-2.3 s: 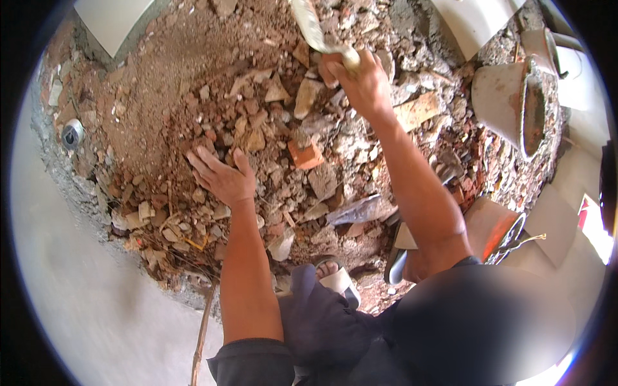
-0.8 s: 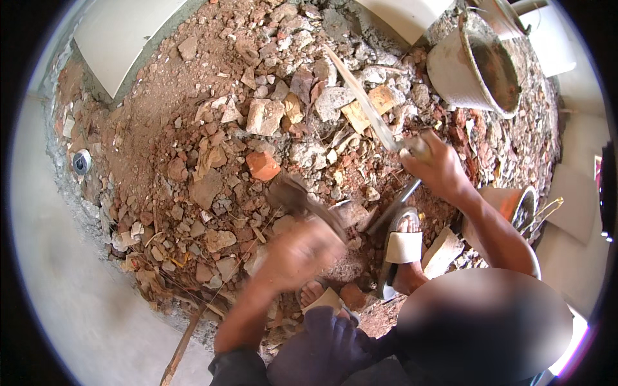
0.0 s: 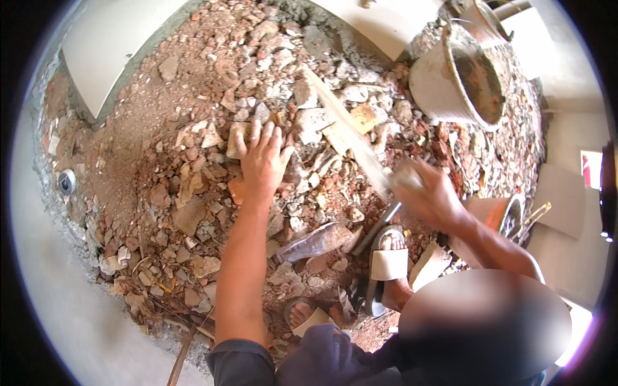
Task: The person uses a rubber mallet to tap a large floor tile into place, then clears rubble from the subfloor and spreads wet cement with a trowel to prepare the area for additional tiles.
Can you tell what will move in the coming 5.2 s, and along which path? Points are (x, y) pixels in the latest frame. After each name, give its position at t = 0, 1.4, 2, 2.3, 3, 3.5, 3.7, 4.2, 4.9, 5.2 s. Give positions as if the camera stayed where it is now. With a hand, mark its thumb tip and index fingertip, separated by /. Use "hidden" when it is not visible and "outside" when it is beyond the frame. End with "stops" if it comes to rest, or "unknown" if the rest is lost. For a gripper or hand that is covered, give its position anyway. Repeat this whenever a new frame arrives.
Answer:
steel trowel with wooden handle: (365, 154) (186, 55) (251, 83) (285, 117) (324, 120) (430, 206) (426, 211) (390, 201) (516, 248) (527, 128)
left hand: (289, 147)/(276, 127) (192, 191)/(166, 184) (189, 191)/(163, 184) (187, 190)/(161, 182) (190, 186)/(161, 177) (213, 215)/(204, 201) (280, 276)/(267, 261) (281, 288)/(269, 272) outside outside
right hand: (400, 192)/(401, 182) (208, 63)/(200, 55) (269, 98)/(259, 86) (312, 135)/(315, 122) (370, 159)/(374, 152) (444, 243)/(446, 237) (440, 242)/(446, 236) (419, 242)/(415, 224) (509, 306)/(511, 299) (525, 171)/(529, 158)

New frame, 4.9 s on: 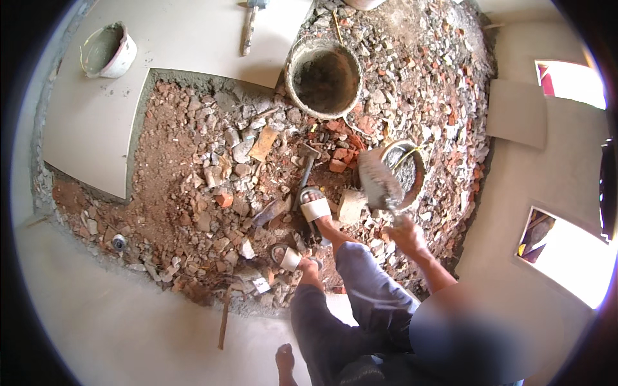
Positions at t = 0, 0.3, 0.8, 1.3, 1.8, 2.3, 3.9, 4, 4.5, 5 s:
steel trowel with wooden handle: (384, 188) (399, 86) (362, 27) (362, 35) (363, 47) (368, 47) (418, 45) (418, 45) (389, 51) (373, 54)
large whitish mortar bucket: (323, 79) (323, 79) (323, 79) (323, 79) (323, 81) (324, 80) (350, 70) (351, 70) (333, 78) (319, 86)
small pale concrete chunk: hidden hidden (257, 123) (254, 120) (247, 116) (257, 118) hidden hidden hidden hidden
left hand: (285, 344)/(285, 345) (270, 315)/(268, 313) (296, 201)/(294, 199) (255, 126)/(254, 116) (251, 126)/(247, 118) (261, 123)/(252, 116) (203, 171)/(195, 168) (204, 173)/(197, 168) (205, 172)/(196, 167) (214, 170)/(195, 171)
right hand: (385, 229)/(392, 223) (403, 122)/(403, 111) (367, 46)/(370, 42) (357, 55)/(363, 48) (357, 59)/(361, 51) (363, 56)/(368, 47) (413, 34)/(411, 32) (413, 33)/(411, 31) (383, 39)/(386, 41) (362, 49)/(367, 40)

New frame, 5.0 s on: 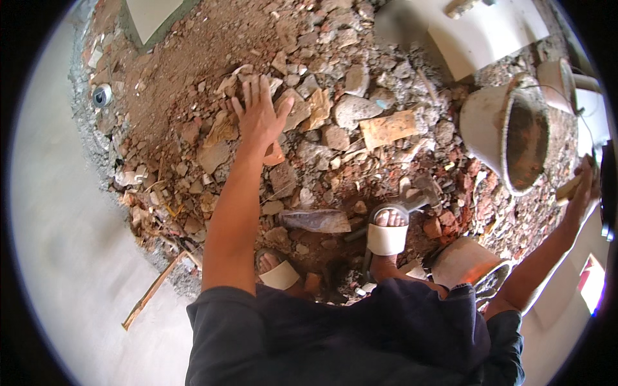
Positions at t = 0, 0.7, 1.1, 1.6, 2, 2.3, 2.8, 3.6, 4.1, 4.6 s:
steel trowel with wooden handle: (584, 172) hidden hidden (340, 114) (371, 85) (504, 2) (595, 262) (538, 307) (507, 300) (524, 357)
large whitish mortar bucket: (506, 133) (491, 137) outside (250, 30) (274, 51) outside (541, 167) (548, 193) stops
orange-stained mortar bucket: (470, 270) (470, 270) (470, 270) (470, 270) (470, 270) (470, 270) (470, 270) (470, 270) (470, 270) (493, 304)
left hand: (290, 99)/(262, 78) (406, 128)/(445, 123) (82, 171)/(125, 89) outside/(113, 59) (236, 35)/(198, 52) unknown

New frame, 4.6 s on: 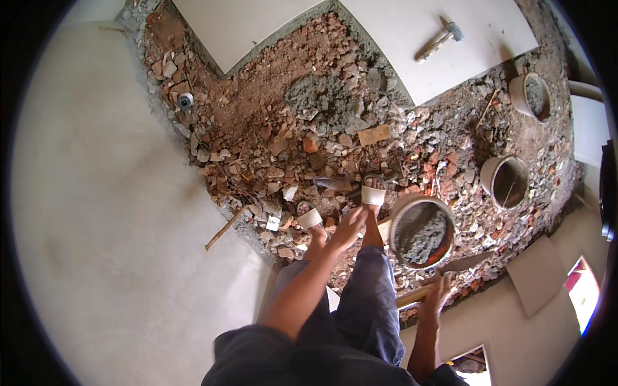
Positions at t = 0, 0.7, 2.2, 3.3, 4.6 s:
steel trowel with wooden handle: (446, 273) (355, 100) (283, 114) (504, 183) (342, 82)
orange-stained mortar bucket: (422, 232) (290, 106) (236, 130) (510, 191) (454, 166)
left hand: (361, 214)/(359, 211) (336, 131)/(329, 124) (226, 151)/(224, 145) (346, 123)/(341, 110) (267, 124)/(255, 125)
right hand: (438, 274)/(436, 270) (342, 111)/(343, 113) (303, 132)/(304, 118) (506, 198)/(511, 190) (357, 92)/(372, 89)

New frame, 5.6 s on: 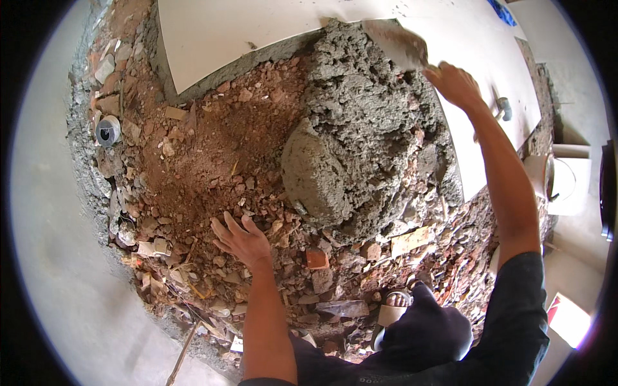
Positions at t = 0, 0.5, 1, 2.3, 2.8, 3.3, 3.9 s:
steel trowel with wooden handle: (406, 50) (385, 82) (404, 156) (299, 113) (382, 103) (287, 88) (403, 63)
left hand: (245, 217)/(224, 213) (245, 217)/(225, 214) (249, 216)/(229, 212) (253, 213)/(236, 208) (253, 213)/(235, 208) (248, 213)/(230, 210) (246, 216)/(226, 212)
right hand: (427, 70)/(439, 72) (411, 107)/(421, 106) (429, 196)/(437, 185) (335, 127)/(345, 116) (390, 110)/(390, 126) (326, 98)/(330, 99) (420, 77)/(425, 76)

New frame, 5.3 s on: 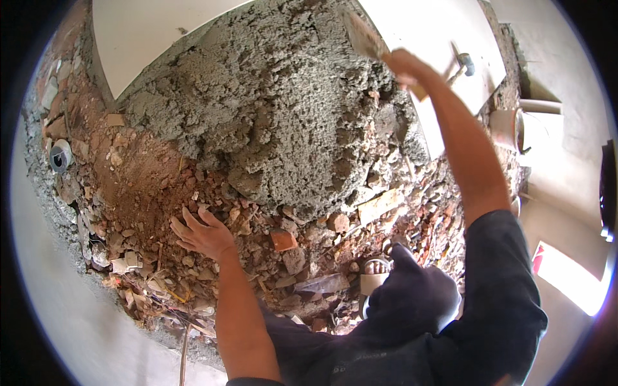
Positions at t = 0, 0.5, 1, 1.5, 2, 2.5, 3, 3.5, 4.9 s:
steel trowel with wooden handle: (375, 46) (360, 35) (378, 156) (306, 154) (346, 22) (366, 19) (363, 43) (403, 69) (222, 175)
left hand: (201, 209)/(182, 208) (202, 210)/(182, 209) (203, 208)/(182, 208) (202, 210)/(184, 210) (202, 210)/(184, 210) (204, 212)/(186, 210) (203, 212)/(184, 210) (202, 210)/(183, 209) (212, 255)/(189, 243)
right hand: (378, 53)/(388, 66) (373, 42)/(388, 61) (403, 175)/(410, 170) (351, 159)/(358, 155) (361, 34)/(371, 41) (378, 20)/(382, 36) (379, 52)/(386, 69) (425, 83)/(426, 98) (253, 206)/(265, 194)

